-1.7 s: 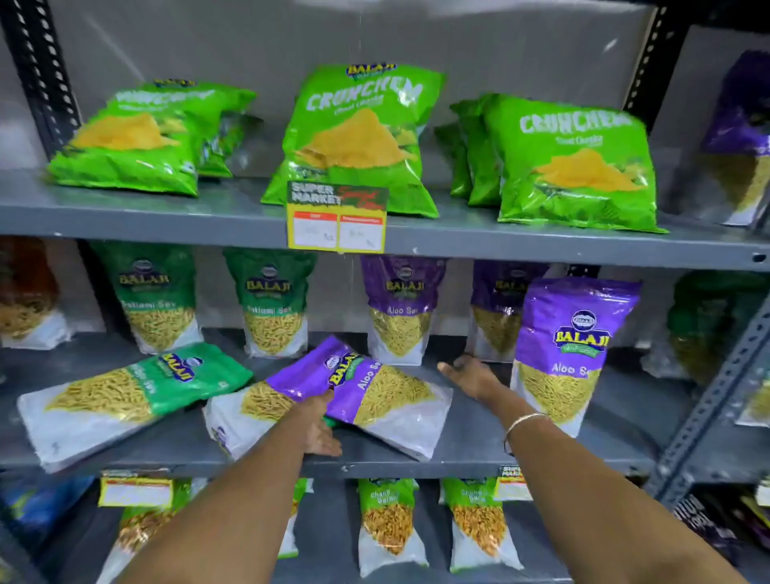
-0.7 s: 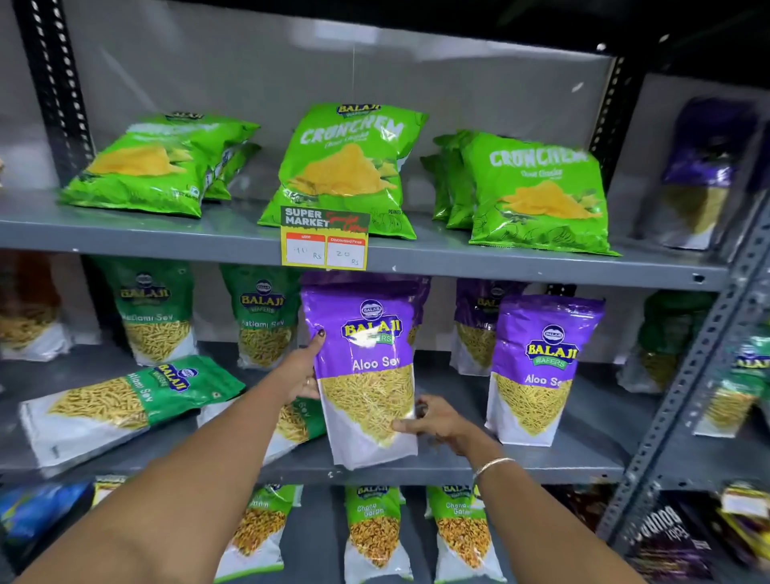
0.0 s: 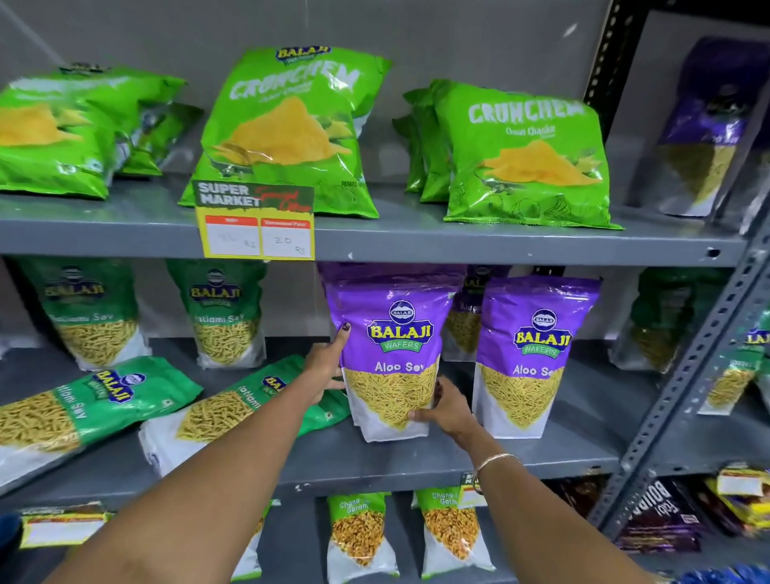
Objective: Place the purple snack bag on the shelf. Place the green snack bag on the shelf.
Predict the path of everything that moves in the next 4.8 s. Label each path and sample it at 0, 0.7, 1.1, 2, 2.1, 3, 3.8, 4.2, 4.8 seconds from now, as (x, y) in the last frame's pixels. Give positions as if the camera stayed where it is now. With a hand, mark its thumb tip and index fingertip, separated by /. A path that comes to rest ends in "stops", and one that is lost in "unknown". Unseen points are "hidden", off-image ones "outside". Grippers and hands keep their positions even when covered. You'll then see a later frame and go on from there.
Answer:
green Ratlami Sev snack bag: (235, 412) (235, 412) (179, 432) (117, 406) (111, 402) (201, 366) (207, 358) stops
green Ratlami Sev snack bag: (70, 415) (70, 415) (70, 415) (70, 415) (70, 415) (70, 415) (72, 421) (82, 428) (53, 391)
left hand: (350, 324)/(349, 346) (311, 358)/(311, 365) (180, 405)/(165, 421) (127, 485)/(159, 440) (125, 484)/(154, 440) (205, 441)/(191, 415) outside outside outside
right hand: (404, 421)/(424, 395) (406, 427)/(429, 425) (297, 419)/(309, 437) (239, 373)/(235, 372) (229, 364)/(230, 365) (261, 352)/(261, 347) (132, 428)/(133, 439) (130, 406)/(110, 415) (74, 349)/(99, 355)

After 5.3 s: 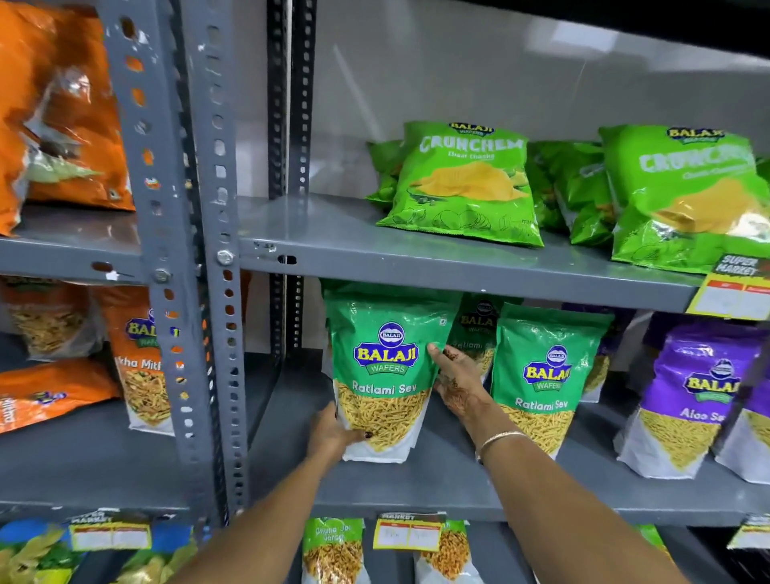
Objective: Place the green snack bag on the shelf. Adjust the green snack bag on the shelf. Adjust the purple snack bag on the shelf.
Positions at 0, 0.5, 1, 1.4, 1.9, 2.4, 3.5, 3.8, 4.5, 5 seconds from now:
green Ratlami Sev snack bag: (544, 383) (544, 383) (544, 383) (544, 383) (544, 383) (544, 383) (520, 390) (524, 392) (510, 389) (506, 389)
green Ratlami Sev snack bag: (385, 373) (388, 383) (369, 385) (367, 384) (368, 383) (353, 385) stops
left hand: (368, 438)/(354, 411) (371, 454)/(348, 423) (351, 433)/(339, 411) (327, 328)/(323, 329) (351, 416)/(342, 417) (374, 462)/(339, 455) (493, 415)/(468, 404) (491, 350)/(479, 354) (492, 441)/(460, 440) (645, 475)/(616, 461)
right hand: (418, 343)/(416, 345) (402, 425)/(408, 407) (371, 455)/(377, 429) (407, 329)/(408, 327) (380, 439)/(393, 425) (527, 474)/(539, 470) (551, 400)/(535, 388) (562, 351)/(553, 345) (531, 450)/(532, 432) (683, 480)/(685, 459)

